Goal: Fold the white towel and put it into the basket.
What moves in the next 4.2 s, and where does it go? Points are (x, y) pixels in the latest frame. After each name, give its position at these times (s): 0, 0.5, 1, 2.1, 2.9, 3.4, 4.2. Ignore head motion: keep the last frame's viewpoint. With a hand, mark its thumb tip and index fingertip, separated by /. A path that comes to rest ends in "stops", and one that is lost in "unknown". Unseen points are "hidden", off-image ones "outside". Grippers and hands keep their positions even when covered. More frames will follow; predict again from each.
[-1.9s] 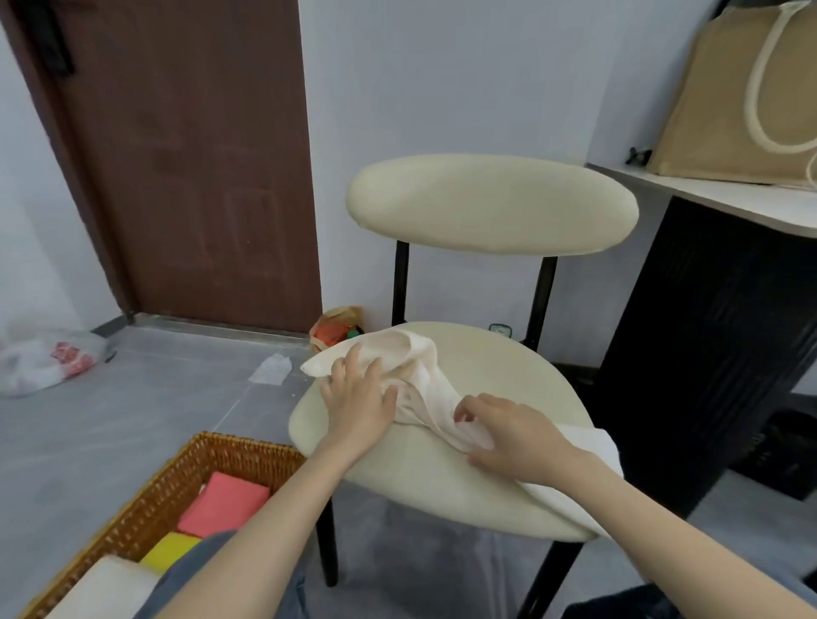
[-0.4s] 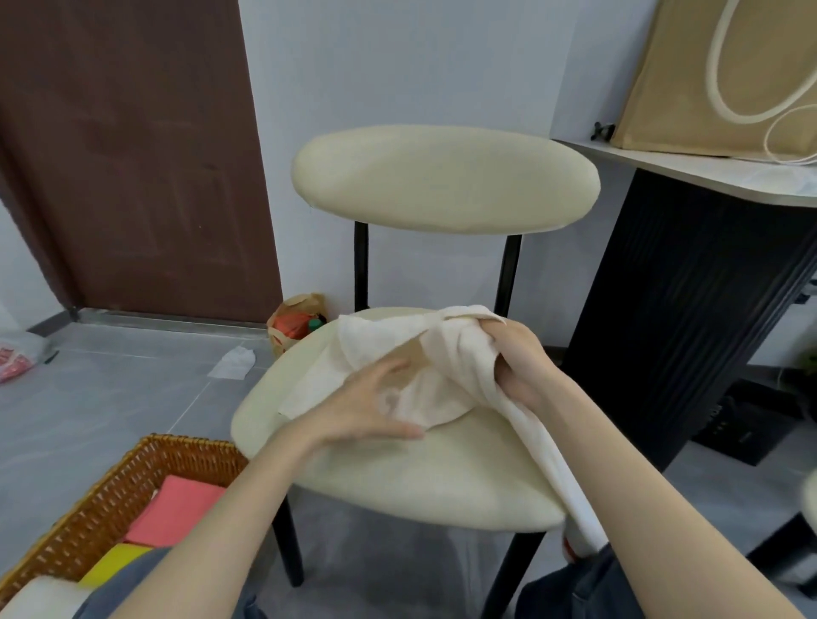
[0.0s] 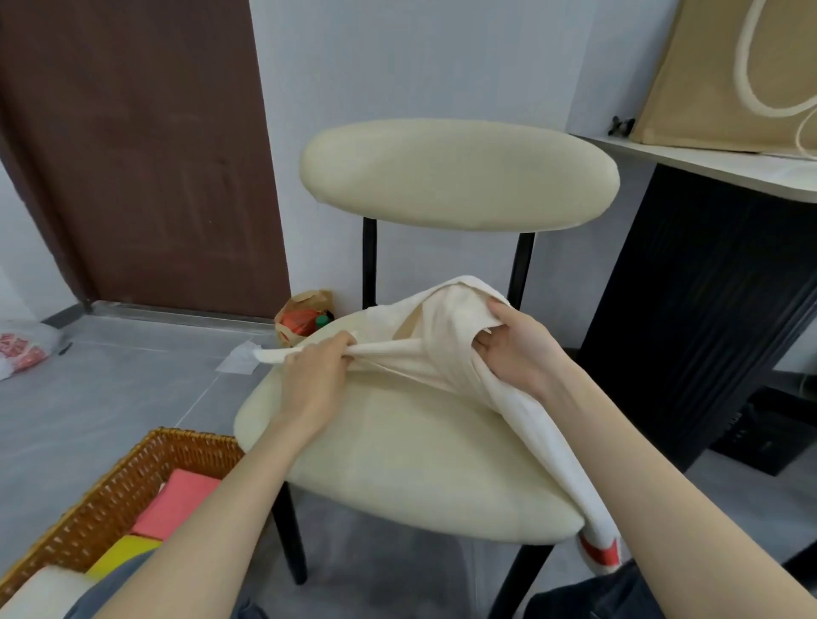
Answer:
white towel with red lettering: (449, 351) (429, 392) (412, 366) (424, 401) (416, 340) (400, 324) (425, 352)
left hand: (342, 349)/(356, 345) (313, 342)/(293, 336) (356, 346)/(356, 342) (401, 364)/(393, 382) (327, 272)/(343, 270) (199, 117)/(217, 139) (323, 216)/(269, 142)
right hand: (483, 304)/(463, 300) (427, 337)/(460, 334) (405, 376)/(414, 372) (441, 356)/(452, 393) (488, 285)/(483, 278) (590, 155)/(593, 155) (608, 159)/(625, 171)

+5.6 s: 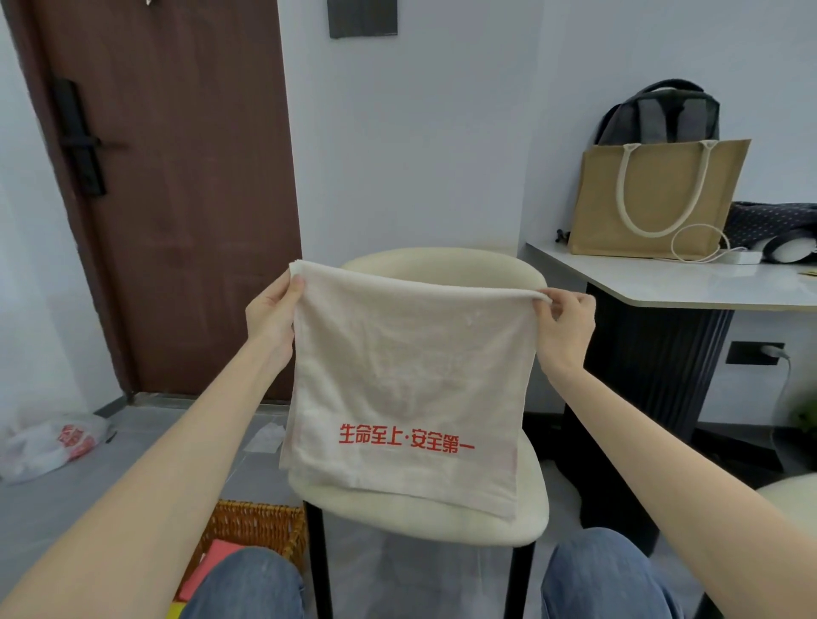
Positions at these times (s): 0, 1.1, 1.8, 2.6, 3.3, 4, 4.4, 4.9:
white towel with red lettering: (411, 389) (433, 458) (426, 464) (428, 450) (425, 449) (417, 456) stops
left hand: (303, 277)/(299, 269) (338, 362)/(331, 361) (362, 390)/(351, 383) (347, 447)/(336, 428) (339, 449)/(340, 454) (323, 483)/(307, 484) (332, 483)/(322, 458) (321, 460)/(319, 439)
right hand: (542, 295)/(539, 290) (525, 355)/(521, 357) (482, 393)/(485, 379) (509, 457)/(516, 440) (513, 446)/(525, 453) (503, 472)/(510, 466) (507, 481)/(499, 446) (500, 468)/(501, 461)

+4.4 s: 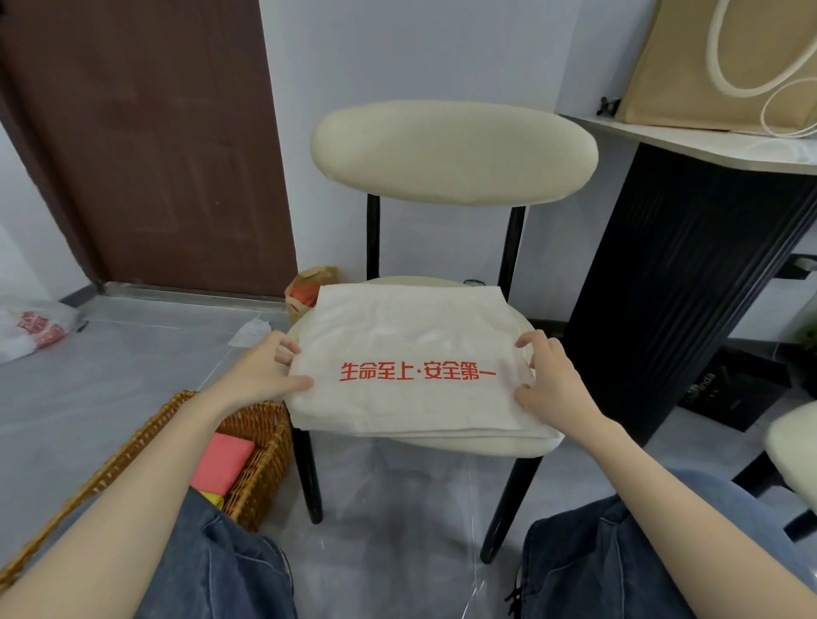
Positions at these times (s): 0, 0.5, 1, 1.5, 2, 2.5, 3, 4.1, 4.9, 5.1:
left hand: (313, 382)/(300, 354) (300, 356)/(297, 332) (412, 350)/(409, 327) (354, 319)/(345, 309) (332, 300)/(310, 307) (341, 254)/(339, 255) (334, 276)/(334, 271) (399, 321)/(391, 303) (401, 381)/(395, 344) (390, 446)/(393, 363)
right hand: (523, 388)/(517, 348) (516, 373)/(515, 365) (451, 356)/(443, 333) (459, 348)/(455, 330) (462, 315)/(468, 302) (491, 319)/(504, 318) (476, 316)/(493, 317) (434, 323)/(437, 307) (425, 392)/(421, 355) (442, 440)/(433, 370)

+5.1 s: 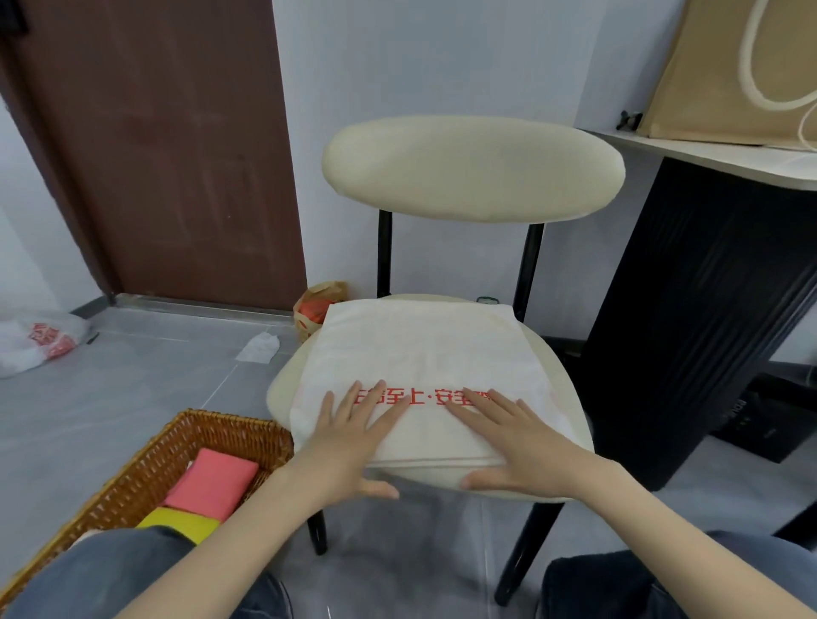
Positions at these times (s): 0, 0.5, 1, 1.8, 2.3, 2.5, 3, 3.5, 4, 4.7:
white towel with red lettering: (428, 378) (425, 369) (421, 359) (427, 396) (417, 388) (417, 390) (415, 384) (420, 388) (415, 386) (426, 406)
left hand: (401, 486)/(405, 393) (338, 418)/(380, 390) (329, 373)/(338, 375) (320, 336)/(319, 346) (324, 335)/(318, 341) (318, 337)/(312, 351) (379, 346)/(372, 328) (358, 371)/(346, 345) (357, 348)/(351, 327) (379, 381)/(365, 380)
right hand: (458, 483)/(448, 401) (516, 437)/(474, 396) (519, 407)/(499, 388) (550, 335)/(553, 365) (517, 334)/(522, 352) (513, 335)/(520, 354) (432, 361)/(432, 342) (473, 379)/(474, 353) (437, 399)/(430, 381) (517, 382)/(485, 356)

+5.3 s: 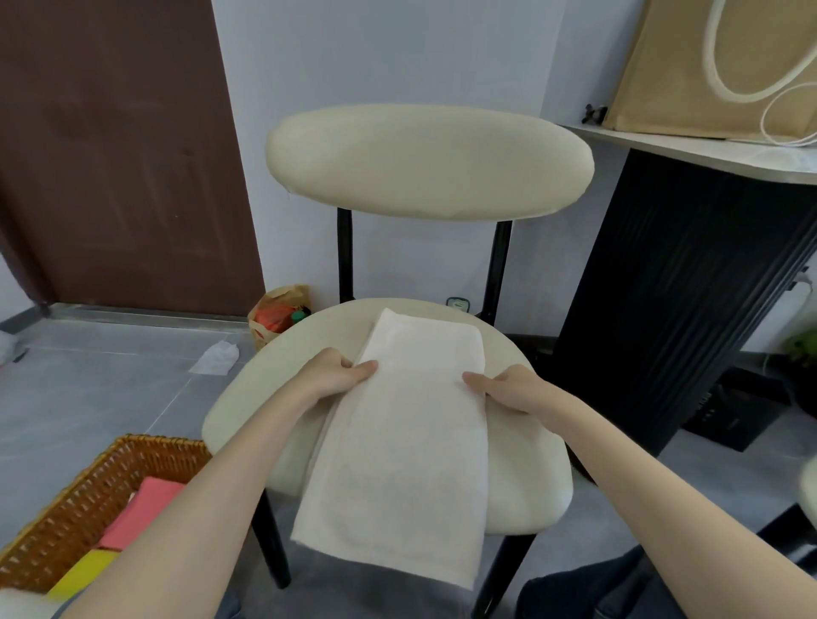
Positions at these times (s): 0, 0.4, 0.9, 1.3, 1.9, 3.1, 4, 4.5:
white towel with red lettering: (408, 440) (410, 441) (412, 392) (400, 318) (402, 325) (401, 453) (410, 393) (405, 406)
left hand: (378, 361)/(346, 378) (372, 349)/(365, 363) (358, 306)/(340, 313) (348, 278)/(336, 238) (348, 306)/(351, 273) (353, 440)/(354, 414) (359, 352)/(345, 364) (353, 368)/(359, 391)
right hand: (463, 372)/(484, 396) (471, 361)/(478, 368) (483, 296)/(476, 294) (455, 292)/(470, 228) (454, 319)/(476, 255) (448, 397)/(457, 405) (471, 357)/(476, 369) (466, 364)/(466, 372)

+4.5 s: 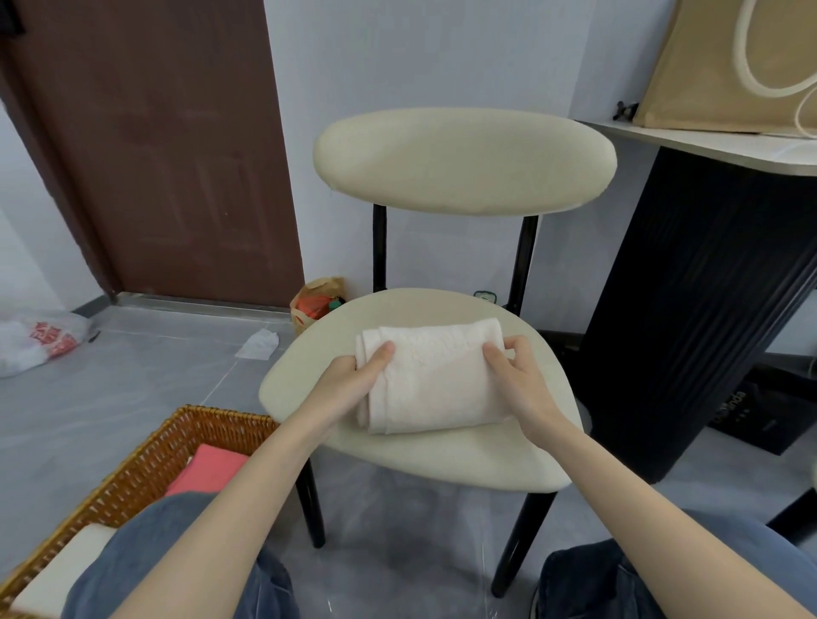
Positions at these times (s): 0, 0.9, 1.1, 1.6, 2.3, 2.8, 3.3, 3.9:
white towel with red lettering: (434, 376) (427, 394) (422, 396) (416, 405) (429, 396) (401, 339) (227, 325) (94, 429)
left hand: (389, 340)/(393, 362) (382, 367)/(363, 391) (375, 360)/(372, 318) (379, 379)/(394, 353) (390, 382)/(364, 355) (356, 334)/(354, 342) (165, 309)/(198, 326) (25, 404)/(37, 410)
right hand: (490, 342)/(489, 350) (475, 354)/(487, 353) (464, 349)/(453, 329) (444, 373)/(436, 346) (455, 359)/(478, 372) (436, 304)/(438, 311) (252, 301)/(285, 282) (134, 424)/(168, 400)

